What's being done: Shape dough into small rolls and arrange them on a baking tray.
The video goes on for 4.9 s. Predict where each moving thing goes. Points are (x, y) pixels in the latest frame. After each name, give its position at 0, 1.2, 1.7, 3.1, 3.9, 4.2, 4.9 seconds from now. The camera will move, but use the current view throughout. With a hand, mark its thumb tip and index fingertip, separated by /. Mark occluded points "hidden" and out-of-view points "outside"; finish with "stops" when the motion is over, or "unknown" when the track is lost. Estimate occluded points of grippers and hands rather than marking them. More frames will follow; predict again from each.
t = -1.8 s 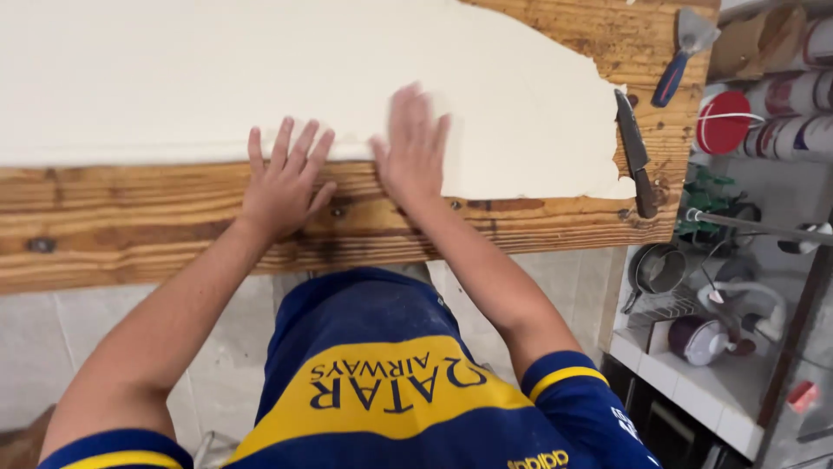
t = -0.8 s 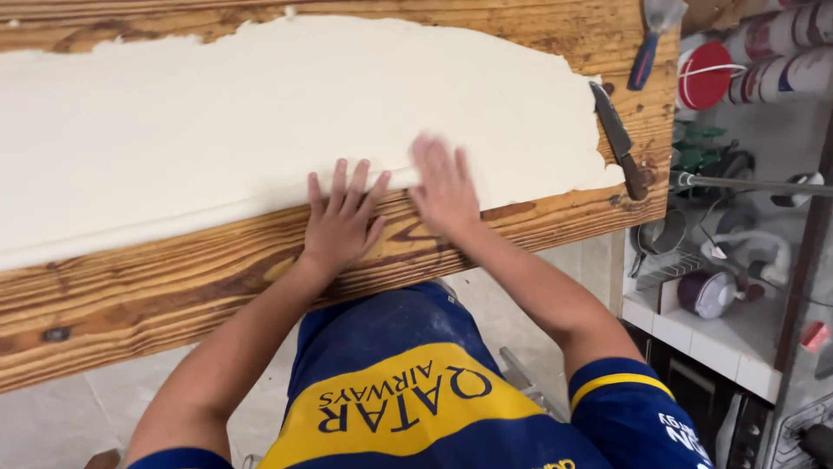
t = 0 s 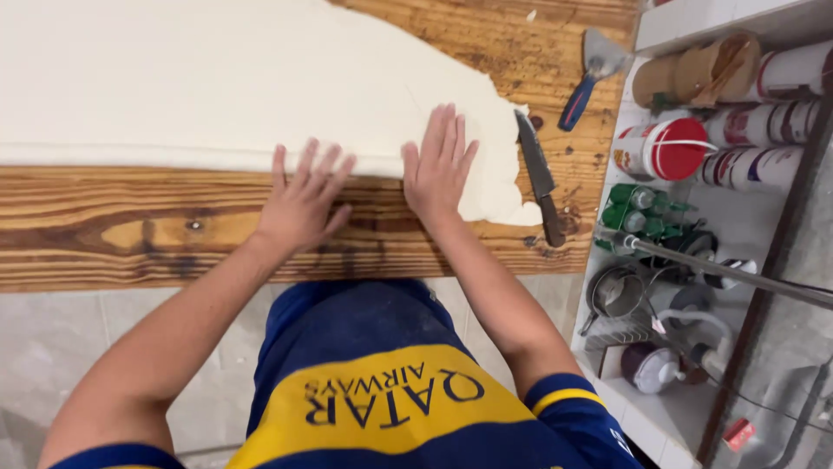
large flat dough sheet: (247, 89) (128, 61) (247, 105) (148, 55) outside outside (257, 105)
left hand: (351, 210)/(354, 161) (440, 223)/(445, 179) (447, 226)/(455, 187) (94, 273)/(47, 253) outside outside (163, 241)/(155, 201)

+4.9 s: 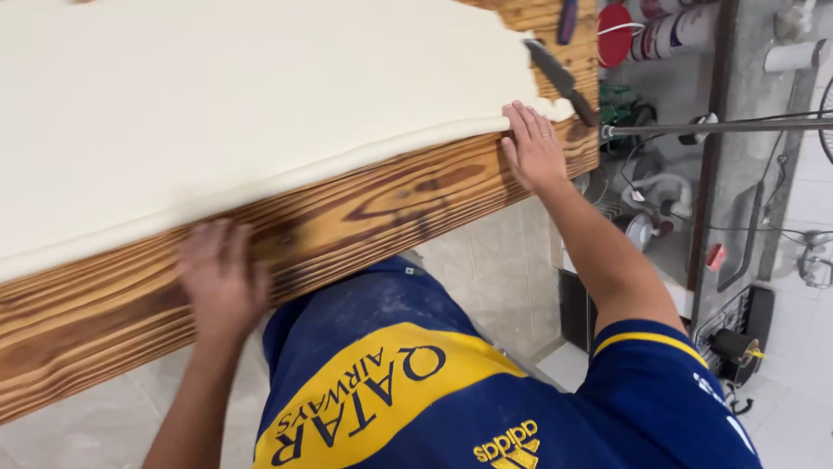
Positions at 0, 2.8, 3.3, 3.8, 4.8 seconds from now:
kitchen knife with dark handle: (561, 79) outside outside outside (585, 91)
large flat dough sheet: (247, 104) (464, 78) stops
right hand: (504, 141)/(508, 108) outside outside (123, 193)/(41, 201) (604, 87)/(562, 86)

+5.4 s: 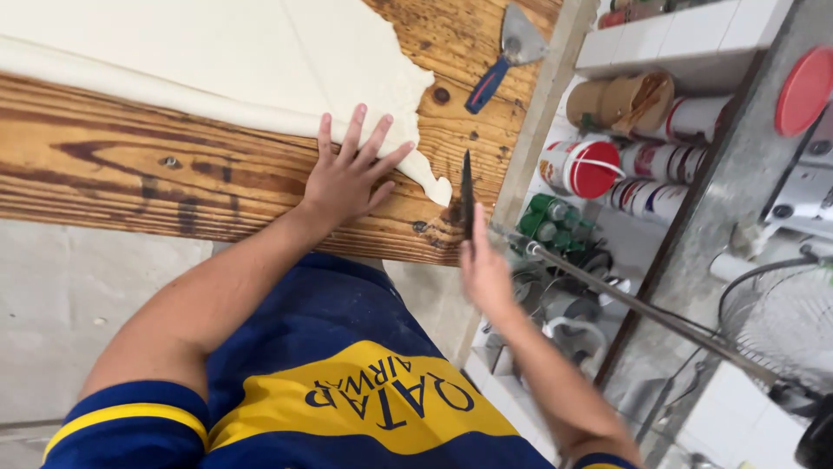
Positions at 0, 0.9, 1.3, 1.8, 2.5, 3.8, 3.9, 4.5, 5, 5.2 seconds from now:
kitchen knife with dark handle: (469, 208) (449, 139) (442, 179) outside hidden hidden hidden hidden hidden hidden
long dough rope: (221, 107) outside outside outside outside (39, 36) (36, 34) outside outside outside
small dough piece: (440, 191) hidden hidden outside outside hidden hidden hidden hidden hidden
left hand: (394, 180)/(416, 143) (235, 223)/(227, 180) outside outside unknown
right hand: (457, 246)/(470, 200) (438, 177)/(465, 144) (420, 175)/(455, 170) outside unknown

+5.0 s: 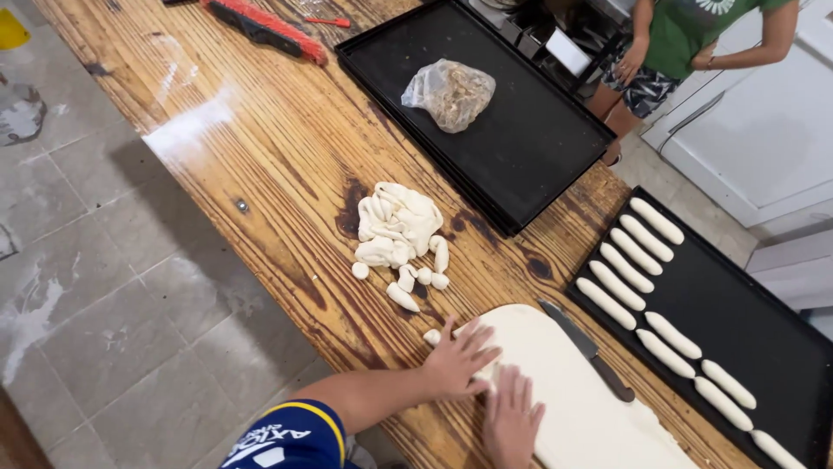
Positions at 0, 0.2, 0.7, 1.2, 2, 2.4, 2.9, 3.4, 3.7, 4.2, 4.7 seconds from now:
long dough rope: (495, 387) (493, 409) outside outside (524, 456) outside outside outside outside outside outside
left hand: (492, 392)/(499, 352) (479, 410)/(490, 379) outside/(541, 458) outside outside outside outside outside outside outside outside
right hand: (488, 399)/(504, 373) (511, 443)/(519, 420) outside outside outside outside outside outside outside outside outside

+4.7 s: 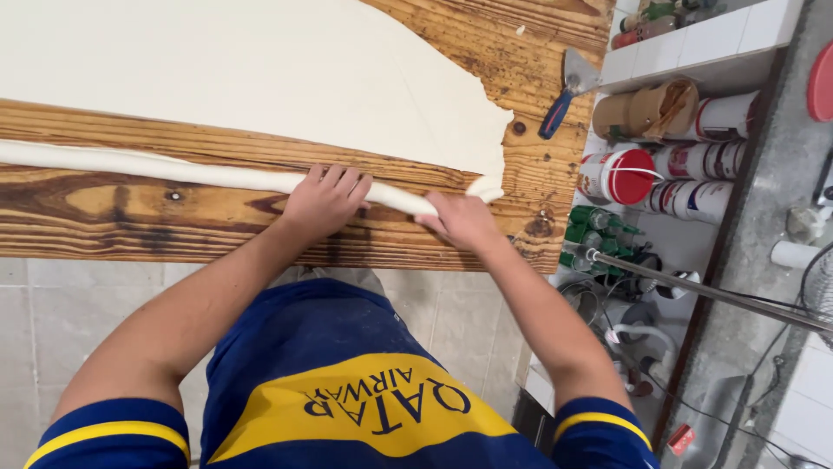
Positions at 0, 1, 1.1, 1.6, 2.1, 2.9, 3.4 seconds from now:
long dough rope: (234, 176) (276, 163) (274, 169) (198, 164) (140, 163) outside outside
left hand: (372, 205)/(364, 179) (440, 234)/(450, 186) (429, 257)/(437, 209) (375, 259)/(385, 208) (289, 230)/(281, 173) outside outside
right hand: (419, 215)/(429, 198) (442, 215)/(445, 182) (427, 239)/(432, 204) (416, 240)/(423, 205) (310, 218)/(311, 174) (14, 164)/(24, 107) outside

